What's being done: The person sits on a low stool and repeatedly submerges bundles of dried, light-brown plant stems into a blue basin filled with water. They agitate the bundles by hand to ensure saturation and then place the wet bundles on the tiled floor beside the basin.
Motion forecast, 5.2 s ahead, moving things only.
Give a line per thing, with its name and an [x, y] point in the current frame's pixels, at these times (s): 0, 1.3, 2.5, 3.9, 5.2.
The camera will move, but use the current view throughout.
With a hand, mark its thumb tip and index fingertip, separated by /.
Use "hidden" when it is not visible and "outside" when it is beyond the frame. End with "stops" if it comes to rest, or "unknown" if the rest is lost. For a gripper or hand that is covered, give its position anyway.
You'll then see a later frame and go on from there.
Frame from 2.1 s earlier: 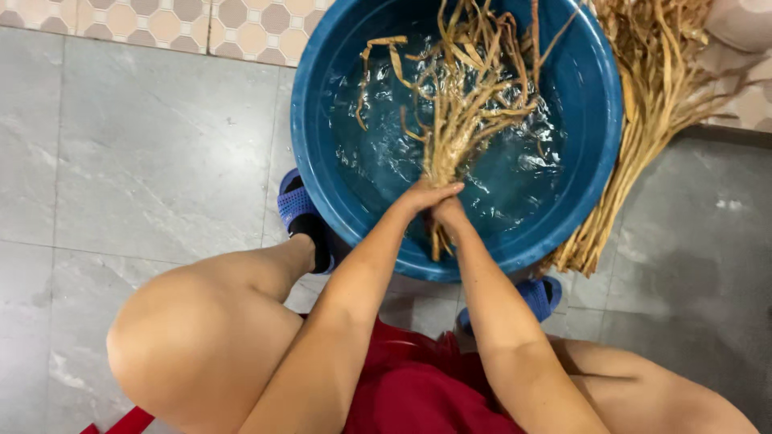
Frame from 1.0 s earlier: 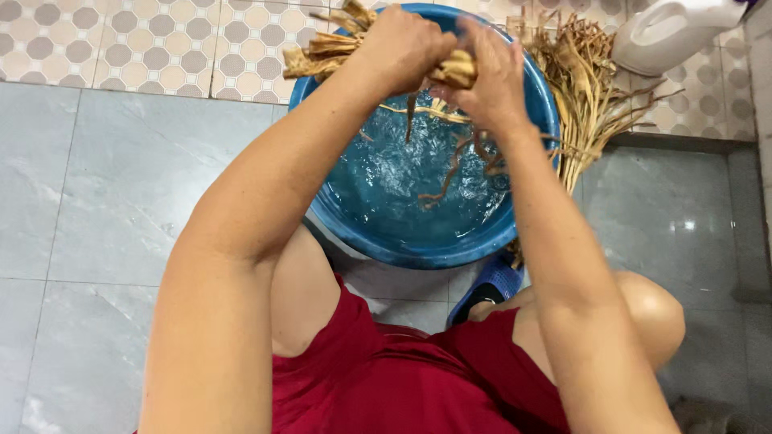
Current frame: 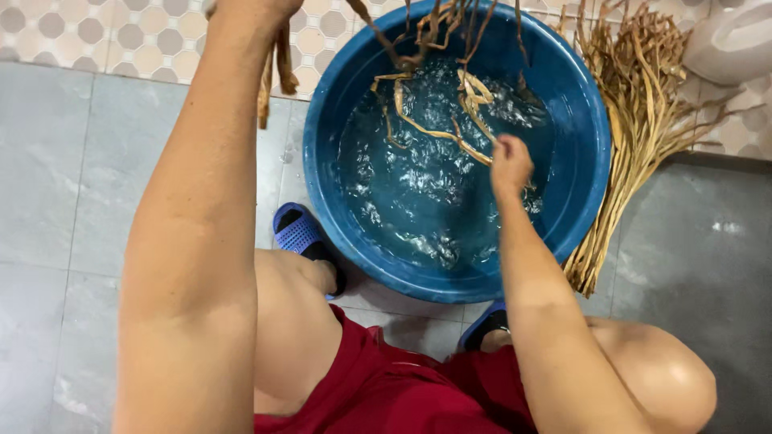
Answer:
bundle of dried light-brown stems: [422, 24] [429, 80] [441, 95] [428, 116] [412, 136]
left hand: [319, 5]/[315, 5] [425, 123]/[423, 119] [438, 134]/[445, 120] [419, 162]/[422, 146] [416, 181]/[407, 173]
right hand: [494, 147]/[503, 140] [414, 153]/[415, 129] [480, 118]/[477, 120] [443, 173]/[442, 173] [416, 202]/[415, 204]

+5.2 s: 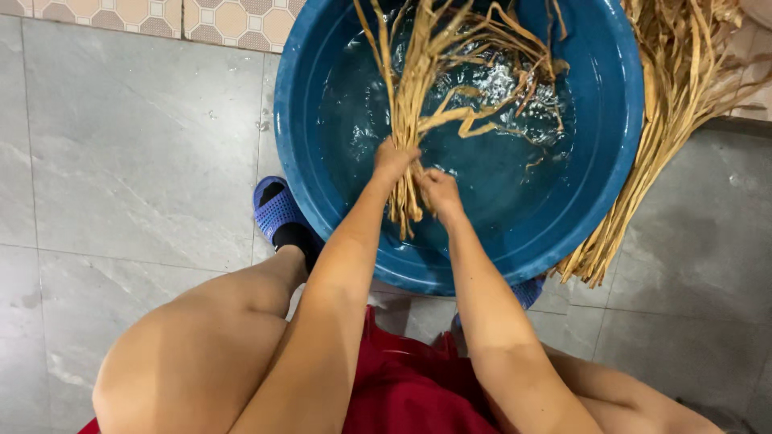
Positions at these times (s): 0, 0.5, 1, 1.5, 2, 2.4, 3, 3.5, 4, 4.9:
bundle of dried light-brown stems: [413, 96] [433, 119] [465, 113] [469, 157] [397, 116] [443, 116] [438, 158] [380, 51] [432, 105] [476, 22]
left hand: [416, 152]/[407, 142] [434, 193]/[427, 188] [434, 190]/[430, 182] [415, 182]/[414, 177] [299, 106]/[300, 98] [374, 142]/[374, 126] [374, 161]/[378, 153] [284, 88]/[278, 66] [364, 165]/[367, 139] [235, 14]/outside
right hand: [416, 177]/[415, 178] [418, 204]/[416, 205] [433, 155]/[430, 156] [492, 123]/[484, 118] [545, 167]/[525, 150] [424, 111]/[415, 110] [484, 119]/[471, 122] [544, 164]/[517, 163] [405, 115]/[391, 108] [550, 132]/[514, 120]

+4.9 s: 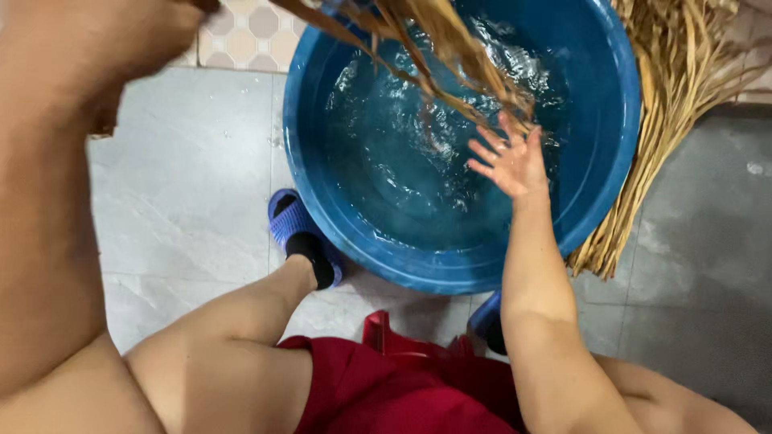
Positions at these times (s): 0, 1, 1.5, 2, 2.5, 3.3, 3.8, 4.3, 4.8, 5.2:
bundle of dried light-brown stems: [440, 30] [448, 143] [466, 144] [457, 143] [468, 147] [464, 148] [473, 143] [478, 144] [464, 148] [461, 150]
left hand: [220, 40]/[224, 15] [436, 222]/[418, 207] [449, 214]/[442, 198] [428, 106]/[420, 106] [374, 125]/[374, 124] [403, 147]/[390, 132] [387, 117]/[378, 114] [363, 93]/[364, 88] [436, 143]/[421, 140] [423, 148]/[416, 143]
right hand: [534, 131]/[500, 123] [432, 189]/[427, 196] [447, 194]/[447, 195] [445, 203]/[443, 191] [460, 201]/[460, 191] [454, 197]/[453, 194] [460, 188]/[460, 185] [465, 186]/[463, 183] [455, 193]/[452, 189] [451, 193]/[451, 192]

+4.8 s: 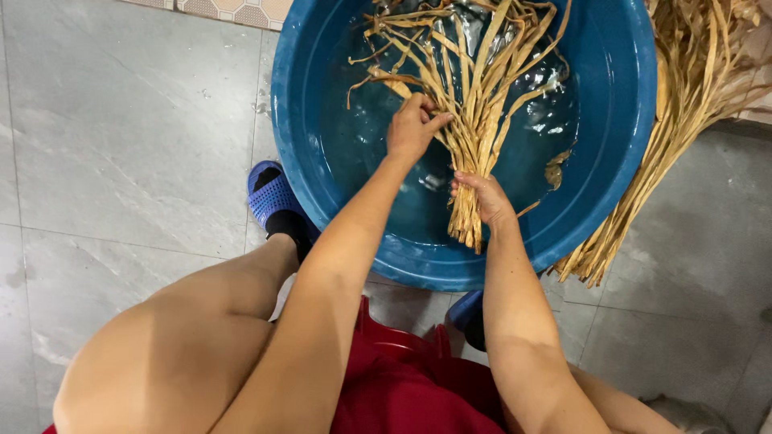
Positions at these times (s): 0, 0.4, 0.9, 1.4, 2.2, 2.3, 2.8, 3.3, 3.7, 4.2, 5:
bundle of dried light-brown stems: [474, 127] [470, 129] [480, 126] [470, 127] [494, 125] [493, 125] [484, 127] [469, 128] [464, 129] [470, 131] [497, 120]
left hand: [445, 118]/[428, 113] [429, 122]/[422, 115] [425, 122]/[425, 116] [435, 124]/[418, 119] [418, 122]/[413, 121] [418, 121]/[415, 120] [393, 113]/[384, 101] [415, 108]/[407, 116] [426, 104]/[422, 104] [420, 120]/[415, 113] outside/[303, 8]
right hand: [458, 175]/[454, 169] [454, 175]/[453, 173] [458, 170]/[459, 167] [455, 175]/[454, 171] [468, 168]/[472, 162] [468, 169]/[472, 162] [461, 171]/[466, 164] [452, 178]/[454, 173] [449, 181]/[450, 177] [451, 179]/[454, 173] [476, 170]/[480, 167]

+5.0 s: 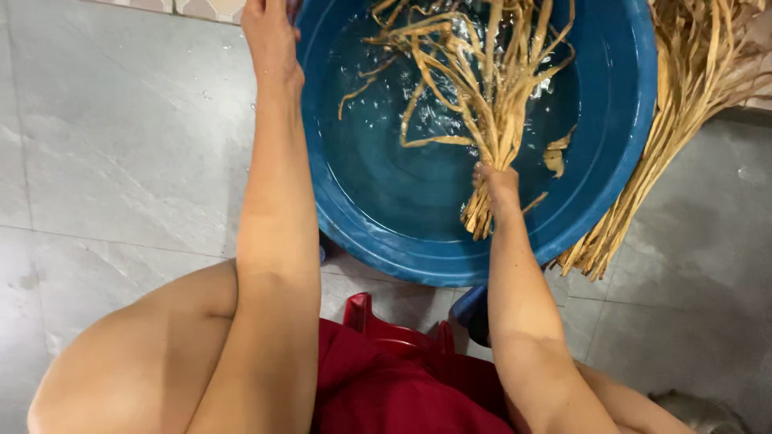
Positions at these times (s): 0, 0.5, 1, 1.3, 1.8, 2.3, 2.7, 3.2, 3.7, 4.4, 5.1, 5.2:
bundle of dried light-brown stems: [497, 115] [465, 114] [489, 109] [468, 109] [491, 114] [446, 120] [448, 111] [503, 169] [510, 48] [493, 92] [498, 98] [493, 99]
left hand: outside/[298, 8] [389, 132]/[385, 138] [441, 140]/[441, 143] [438, 122]/[448, 132] [350, 74]/[363, 80] [454, 155]/[443, 152] [470, 120]/[464, 122] [394, 48]/[395, 49] [352, 91]/[357, 101] [420, 159]/[423, 162] [441, 159]/[442, 151] [439, 161]/[441, 153]
right hand: [477, 165]/[480, 163] [446, 177]/[450, 179] [458, 156]/[454, 150] [447, 155]/[444, 155] [468, 157]/[465, 156] [443, 180]/[447, 179] [485, 198]/[486, 186] [631, 264]/[643, 245] [498, 145]/[508, 120] [521, 167]/[520, 170] [474, 200]/[481, 170] [481, 196]/[484, 175]

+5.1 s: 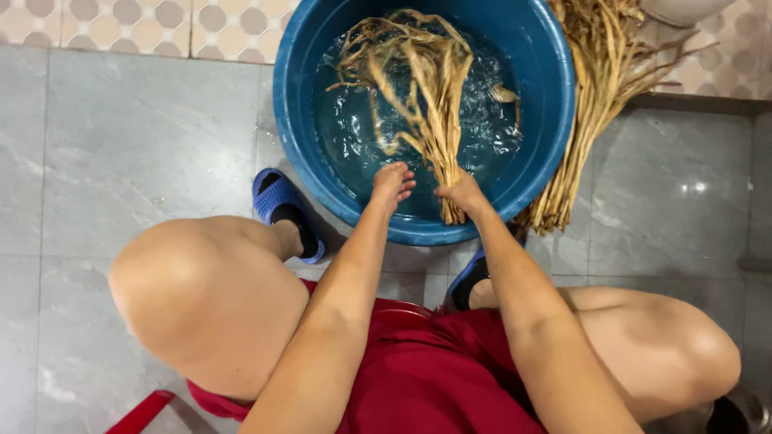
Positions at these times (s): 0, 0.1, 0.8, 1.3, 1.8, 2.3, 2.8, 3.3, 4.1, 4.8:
bundle of dried light-brown stems: [437, 108] [434, 110] [524, 100] [597, 92] [581, 114] [584, 117] [584, 117] [576, 109] stops
blue plastic basin: [423, 100] [423, 100] [423, 100] [423, 100] [423, 100] [423, 100] [423, 100] [424, 104] [395, 93] [348, 52]
left hand: [405, 167]/[405, 164] [404, 170]/[404, 167] [405, 174]/[405, 173] [408, 176]/[409, 174] [412, 175]/[412, 173] [447, 200]/[439, 189] [438, 185]/[432, 171] [320, 146]/[274, 124] [275, 145]/[239, 119] [229, 98]/[189, 71]
right hand: [433, 188]/[436, 166] [439, 186]/[439, 171] [603, 25]/[604, 16] [565, 163]/[568, 157] [531, 173]/[555, 158] [536, 180]/[562, 154] [553, 170]/[562, 162] [545, 155]/[558, 141] [511, 160]/[523, 153] [452, 130]/[468, 119]

